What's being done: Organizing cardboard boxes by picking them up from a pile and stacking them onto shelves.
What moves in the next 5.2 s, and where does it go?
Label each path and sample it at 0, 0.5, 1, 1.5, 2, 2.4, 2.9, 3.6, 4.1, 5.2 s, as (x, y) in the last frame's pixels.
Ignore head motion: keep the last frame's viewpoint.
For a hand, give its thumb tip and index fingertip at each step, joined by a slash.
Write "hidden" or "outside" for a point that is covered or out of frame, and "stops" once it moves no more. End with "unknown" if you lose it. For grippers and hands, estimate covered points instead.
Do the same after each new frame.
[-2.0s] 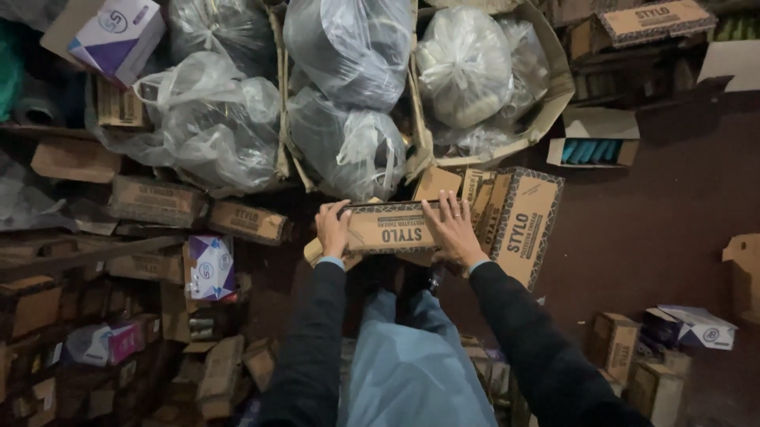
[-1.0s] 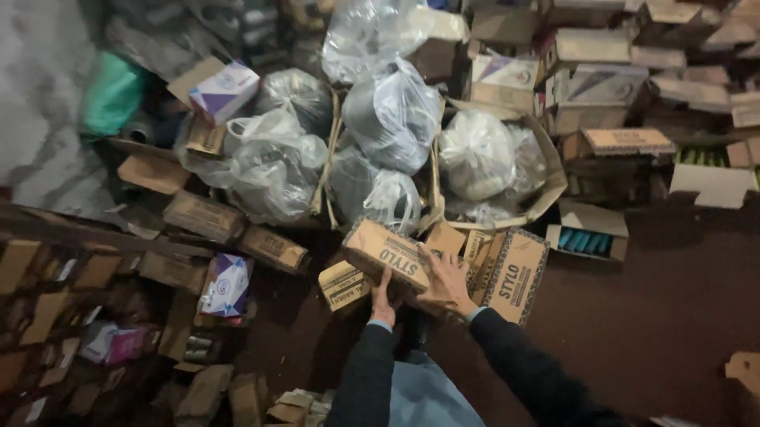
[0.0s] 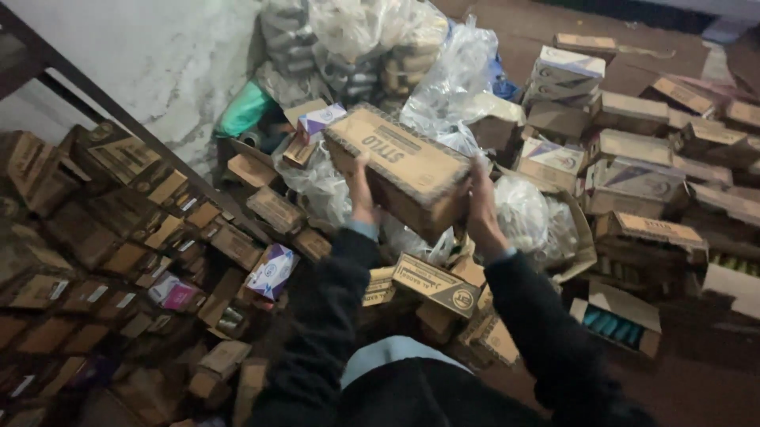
brown STYLO box with white label: (401, 166) (394, 152) (395, 147) (296, 136) (155, 140) (82, 156) outside outside outside outside
left hand: (374, 136)/(360, 156) (355, 205)/(332, 179) (406, 231)/(333, 176) (336, 187)/(231, 163) (190, 191)/(53, 185) (143, 218)/(19, 240) (75, 244)/outside outside outside outside
right hand: (462, 149)/(465, 142) (481, 144)/(462, 137) (456, 75)/(432, 89) (345, 82)/(313, 89) (224, 86)/(202, 96) (154, 95)/(143, 112) outside outside outside outside

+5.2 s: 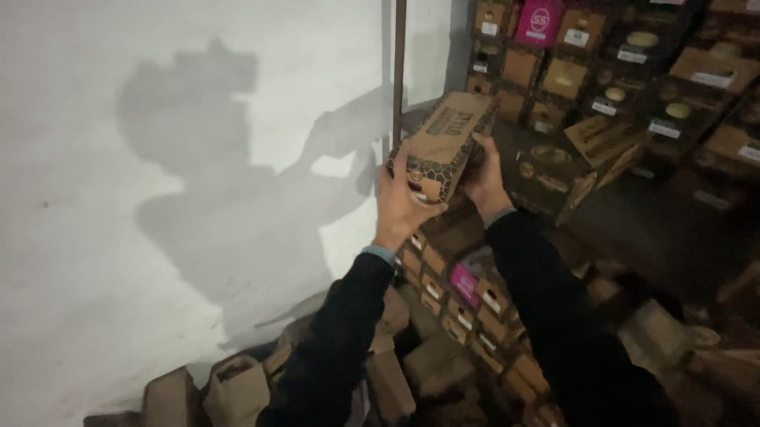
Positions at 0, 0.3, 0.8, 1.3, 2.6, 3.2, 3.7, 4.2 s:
brown STYLO box with white label: (444, 145) (442, 102) (434, 93) (434, 89) (407, 141) (407, 141) (407, 141) hidden
left hand: (445, 203)/(397, 135) (428, 152)/(404, 101) (422, 121)/(396, 87) (416, 118)/(378, 98) (397, 164)/(385, 146) outside/(468, 375) outside unknown
right hand: (472, 122)/(462, 127) (463, 77)/(458, 87) (434, 89)/(453, 97) (429, 89)/(444, 102) (420, 178)/(423, 157) outside/(467, 388) outside outside

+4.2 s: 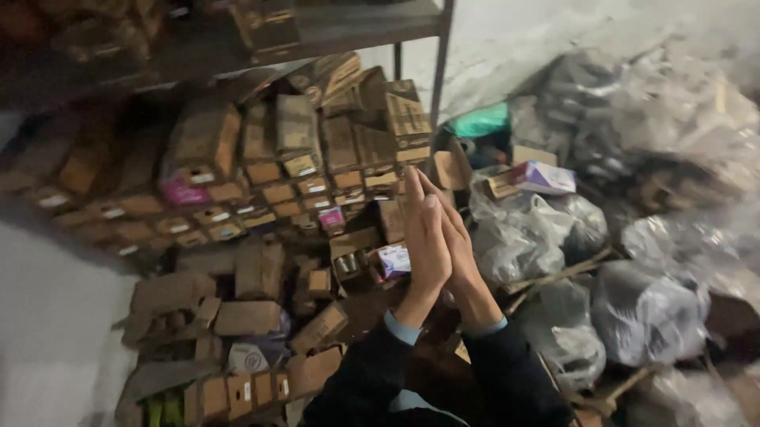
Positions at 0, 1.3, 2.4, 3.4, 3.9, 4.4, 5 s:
left hand: (451, 203)/(427, 173) outside outside outside outside outside outside
right hand: (426, 223)/(422, 194) outside outside outside outside outside outside

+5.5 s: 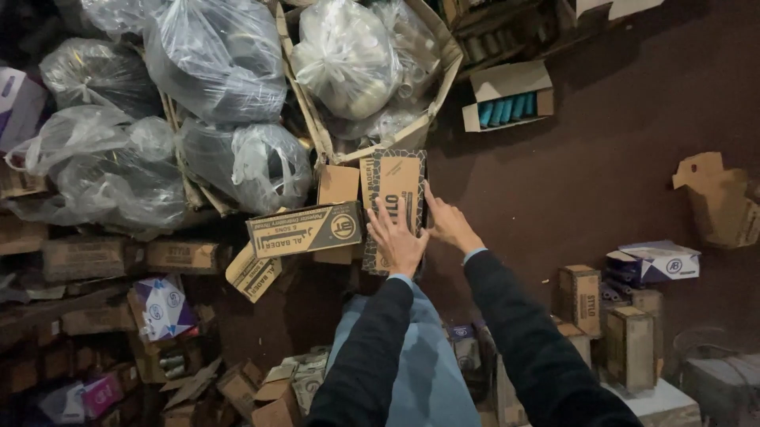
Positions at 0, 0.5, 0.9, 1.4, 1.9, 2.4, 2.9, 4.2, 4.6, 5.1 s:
brown STYLO box with patterned edges: (397, 208) (402, 213) (398, 222) (333, 217) (40, 366) outside hidden outside hidden outside
left hand: (420, 230)/(399, 197) (393, 215)/(363, 208) (388, 225)/(370, 209) (309, 212)/(299, 181) outside/(44, 241) outside unknown
right hand: (421, 229)/(422, 182) (403, 203)/(415, 202) (405, 224)/(420, 209) (351, 238)/(364, 181) (66, 334)/(135, 246) outside unknown

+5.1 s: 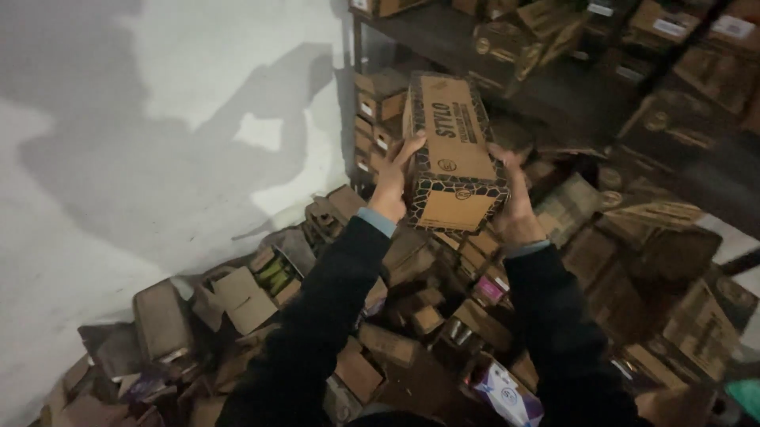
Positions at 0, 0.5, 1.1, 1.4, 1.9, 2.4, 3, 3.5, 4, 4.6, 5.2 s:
brown STYLO box with patterned edges: (452, 149) (431, 122) (430, 129) (435, 99) (442, 25) (458, 21) (463, 8) (451, 29) (451, 29) (451, 29) hidden
left hand: (431, 130)/(408, 136) (424, 99)/(402, 106) (422, 107)/(399, 117) (415, 81)/(402, 99) (384, 151)/(370, 148) (388, 87)/(376, 82) (433, 20)/(420, 32) (457, 66)/(453, 58) (520, 175)/(509, 146) (711, 415)/(705, 354) outside
right hand: (507, 134)/(483, 138) (466, 113)/(446, 124) (467, 176)/(466, 138) (470, 111)/(460, 87) (449, 14)/(457, 32) (453, 23)/(465, 53) (436, 59)/(450, 14) (442, 94)/(452, 62) (486, 198)/(506, 158) (637, 408)/(705, 370) outside

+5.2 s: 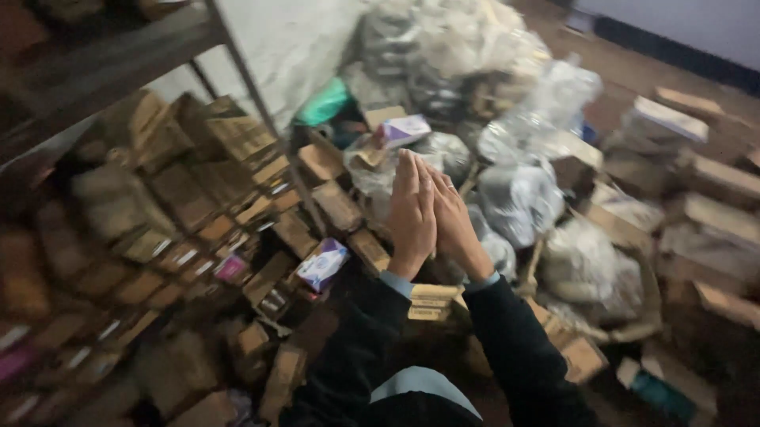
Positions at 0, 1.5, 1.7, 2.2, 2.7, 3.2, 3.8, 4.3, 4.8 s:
brown STYLO box with patterned edges: (572, 351) (572, 351) (572, 351) (572, 351) (572, 351) (583, 371) (574, 370) (582, 375) (577, 375)
left hand: (427, 180)/(411, 153) (670, 377)/(668, 358) (640, 380)/(648, 362) (598, 375)/(606, 357) (559, 399)/(563, 363) (562, 399)/(571, 364) (565, 399)/(577, 360) (579, 393)/(576, 354) (578, 394)/(569, 354)
right hand: (409, 207)/(412, 160) (661, 395)/(685, 366) (618, 383)/(641, 365) (597, 374)/(623, 368) (593, 392)/(613, 387) (587, 387)/(598, 383) (582, 394)/(567, 393) (578, 401)/(561, 403) (564, 402)/(565, 396)

